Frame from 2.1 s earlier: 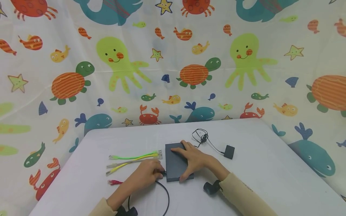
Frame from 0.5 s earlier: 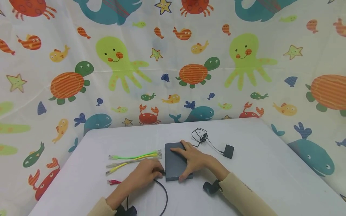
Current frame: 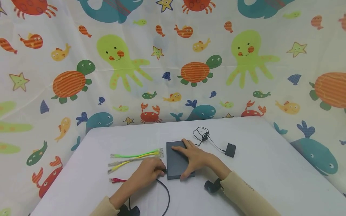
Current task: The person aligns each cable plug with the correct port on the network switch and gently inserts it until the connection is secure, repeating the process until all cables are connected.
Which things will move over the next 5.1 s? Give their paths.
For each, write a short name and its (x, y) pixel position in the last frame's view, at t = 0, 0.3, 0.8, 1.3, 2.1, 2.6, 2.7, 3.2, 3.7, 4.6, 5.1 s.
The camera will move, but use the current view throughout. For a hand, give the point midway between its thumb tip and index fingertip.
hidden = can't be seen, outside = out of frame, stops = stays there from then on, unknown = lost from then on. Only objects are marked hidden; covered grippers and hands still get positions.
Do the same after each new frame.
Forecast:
red network cable: (118, 180) (118, 180) (156, 164) (157, 163) (151, 154) (161, 162) stops
left hand: (163, 173) (163, 173) (155, 161) (154, 167) (153, 155) (158, 163) (158, 164) stops

